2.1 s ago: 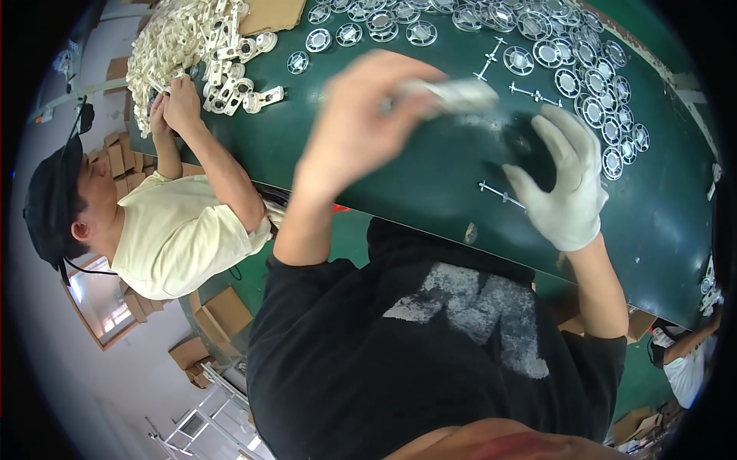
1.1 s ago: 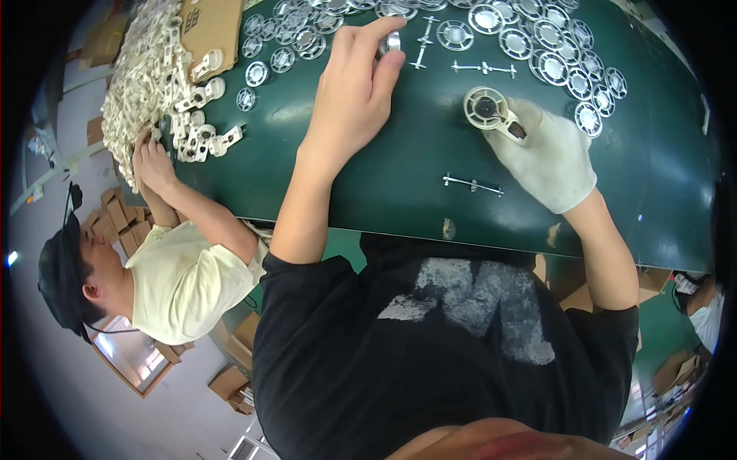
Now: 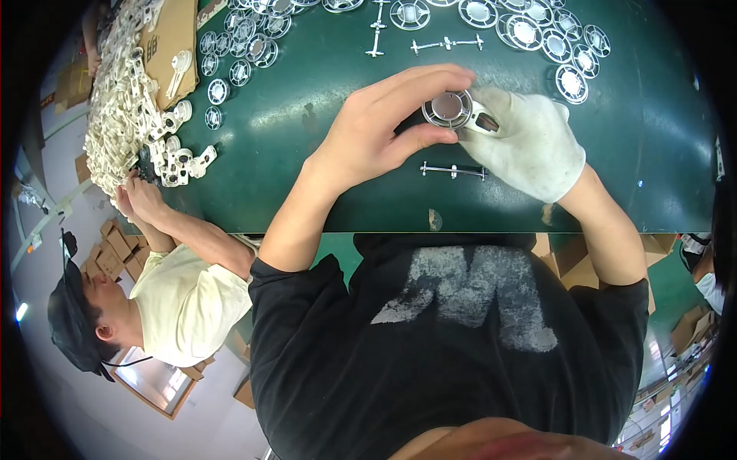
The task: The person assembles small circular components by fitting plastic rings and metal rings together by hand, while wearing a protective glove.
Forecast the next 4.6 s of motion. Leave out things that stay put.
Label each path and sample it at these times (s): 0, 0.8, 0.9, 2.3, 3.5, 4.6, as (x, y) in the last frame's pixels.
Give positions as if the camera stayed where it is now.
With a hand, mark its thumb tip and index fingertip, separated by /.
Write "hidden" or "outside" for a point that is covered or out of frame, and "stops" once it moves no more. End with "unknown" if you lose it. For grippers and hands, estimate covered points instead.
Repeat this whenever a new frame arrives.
cream plastic fan housing: (468, 114) (456, 113) (459, 113) (472, 53) (474, 96) (488, 106)
chrome spoked ring: (447, 107) (458, 123) (463, 124) hidden hidden hidden
chrome spoked ring: (410, 14) (410, 14) (410, 14) (409, 15) (456, 88) (476, 111)
left hand: (453, 138)/(466, 82) (466, 127)/(477, 94) (466, 123)/(478, 97) (394, 29)/(411, 7) (459, 112)/(460, 58) (460, 111)/(494, 71)
right hand: (459, 121)/(466, 108) (444, 130)/(454, 116) (446, 128)/(457, 115) (476, 80)/(480, 55) (478, 104)/(479, 87) (470, 121)/(468, 108)

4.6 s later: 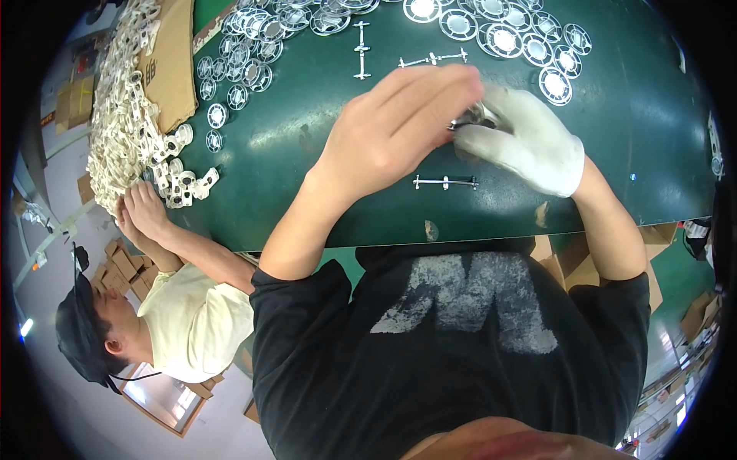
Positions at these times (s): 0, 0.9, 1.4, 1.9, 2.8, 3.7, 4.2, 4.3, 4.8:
cream plastic fan housing: (472, 116) (408, 10) hidden hidden hidden hidden hidden hidden hidden
chrome spoked ring: (461, 122) outside hidden hidden hidden hidden hidden hidden hidden
cream plastic fan housing: (167, 95) (167, 95) (162, 84) (465, 89) (482, 67) (487, 130) (448, 115) (445, 106) hidden
chrome spoked ring: hidden hidden hidden hidden (449, 87) (448, 113) (447, 125) (444, 116) hidden
left hand: (447, 123)/(474, 82) outside (173, 60)/(156, 74) (499, 103)/outside (466, 112)/(462, 53) (465, 147)/(474, 107) (467, 136)/(473, 103) (456, 117)/(463, 89) (191, 34)/(178, 24)
right hand: (455, 132)/(454, 119) (452, 114)/(456, 74) (446, 108)/(444, 91) (466, 95)/(466, 45) (500, 77)/(496, 56) (456, 146)/(461, 145) (443, 132)/(453, 113) (441, 130)/(454, 107) (455, 115)/(449, 91)

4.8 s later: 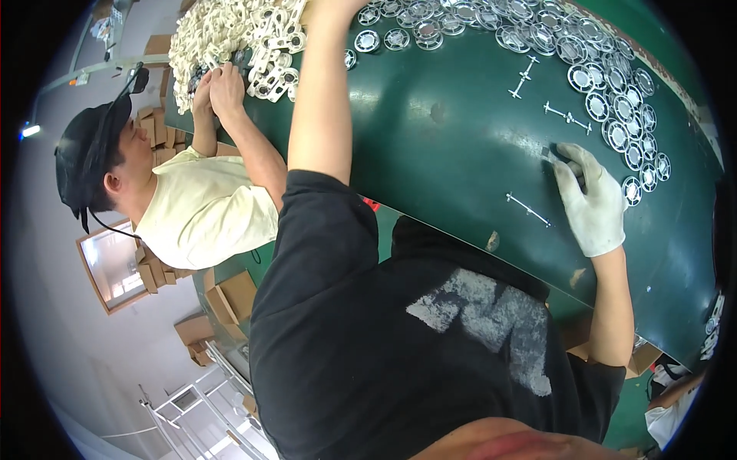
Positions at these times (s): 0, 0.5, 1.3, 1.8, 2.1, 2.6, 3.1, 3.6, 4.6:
cream plastic fan housing: hidden (299, 20) (645, 189) (632, 135) (596, 139) (579, 145) (565, 174) (555, 165) (561, 189)
chrome spoked ring: (598, 106) (598, 106) (594, 104) (570, 134) (537, 131) (540, 138) (552, 158) (549, 172) (554, 197)
left hand: outside (310, 22)/(302, 8) (585, 113)/(606, 89) (559, 145)/(580, 119) (517, 147)/(553, 138) (535, 160)/(555, 117) (552, 179)/(567, 137) (558, 190)/(574, 160) (558, 209)/(586, 187)
right hand: (558, 167)/(562, 148) (558, 165)/(557, 152) (613, 151)/(623, 140) (623, 138)/(639, 123) (596, 151)/(610, 130) (579, 160)/(589, 145) (559, 182)/(568, 157) (542, 174)/(544, 170) (541, 192)/(560, 183)

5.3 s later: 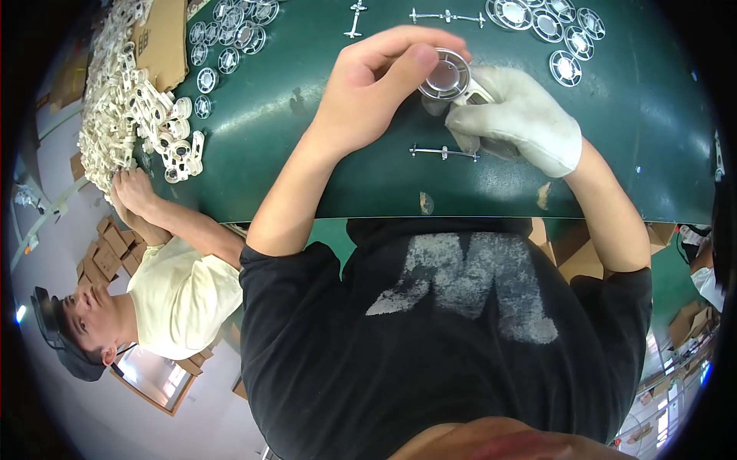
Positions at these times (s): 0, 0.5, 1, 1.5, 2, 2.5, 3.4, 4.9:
cream plastic fan housing: (468, 91) (472, 106) hidden hidden hidden hidden hidden hidden
chrome spoked ring: (443, 75) (447, 96) hidden hidden hidden hidden hidden hidden
cream plastic fan housing: hidden hidden hidden (194, 144) (270, 110) (617, 19) (475, 59) (456, 85)
chrome spoked ring: (564, 68) (564, 68) (564, 68) (564, 68) (564, 68) (556, 64) (410, 77) (453, 98)
left hand: (429, 49)/(458, 48) (450, 127)/(466, 54) outside (173, 124)/(165, 124) (268, 130)/(256, 124) (530, 80)/(545, 64) (411, 96)/(415, 52) (453, 104)/(473, 60)
right hand: (452, 115)/(446, 118) (468, 146)/(457, 149) (472, 88)/(444, 98) (461, 90)/(442, 96) (442, 113)/(421, 86) outside (496, 72)/(491, 48) (444, 104)/(450, 84)

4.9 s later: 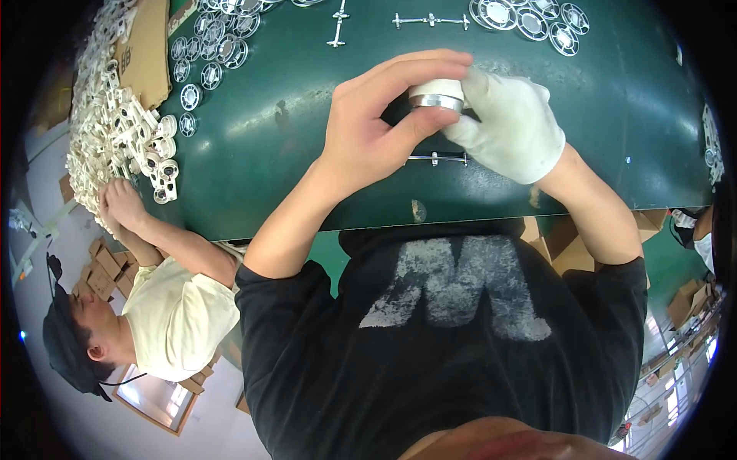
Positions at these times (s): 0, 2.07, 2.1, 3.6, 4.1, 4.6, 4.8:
cream plastic fan housing: hidden (432, 93) (444, 85) (445, 70) (453, 95) (458, 96) (456, 99)
chrome spoked ring: hidden (207, 124) (207, 124) (327, 90) (429, 86) (432, 83) (429, 96)
left hand: (437, 109)/(455, 64) (400, 104)/(378, 90) (407, 100)/(383, 85) (355, 108)/(325, 69) (455, 121)/(415, 64) (430, 108)/(428, 54) (428, 117)/(431, 61)
right hand: (428, 110)/(433, 89) (429, 114)/(415, 57) (438, 101)/(430, 50) (457, 82)/(453, 58) (451, 98)/(452, 76) (456, 98)/(456, 78) (449, 114)/(453, 102)

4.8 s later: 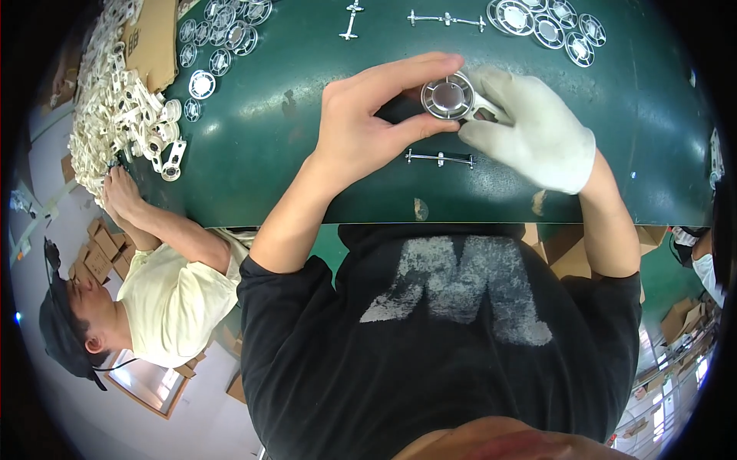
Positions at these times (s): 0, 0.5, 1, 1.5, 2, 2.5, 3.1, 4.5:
cream plastic fan housing: (472, 101) (460, 91) outside hidden hidden hidden hidden hidden
cream plastic fan housing: (173, 161) (173, 161) (173, 161) (176, 155) (414, 110) (463, 89) (472, 76) (475, 103)
chrome spoked ring: (201, 84) (201, 84) (201, 84) (201, 84) (201, 84) (229, 82) (328, 75) (451, 92)
left hand: (442, 116)/(450, 60) (460, 112)/(473, 72) outside (175, 162)/(163, 160) (387, 127)/(380, 98) (255, 78)/(224, 76) (363, 92)/(335, 50) (459, 117)/(453, 59)
right hand: (464, 115)/(468, 104) (441, 116)/(439, 95) (459, 93)/(452, 59) (456, 94)/(448, 73) (447, 120)/(418, 69) (457, 99)/(455, 71) (477, 87)/(473, 67) (468, 116)/(467, 93)

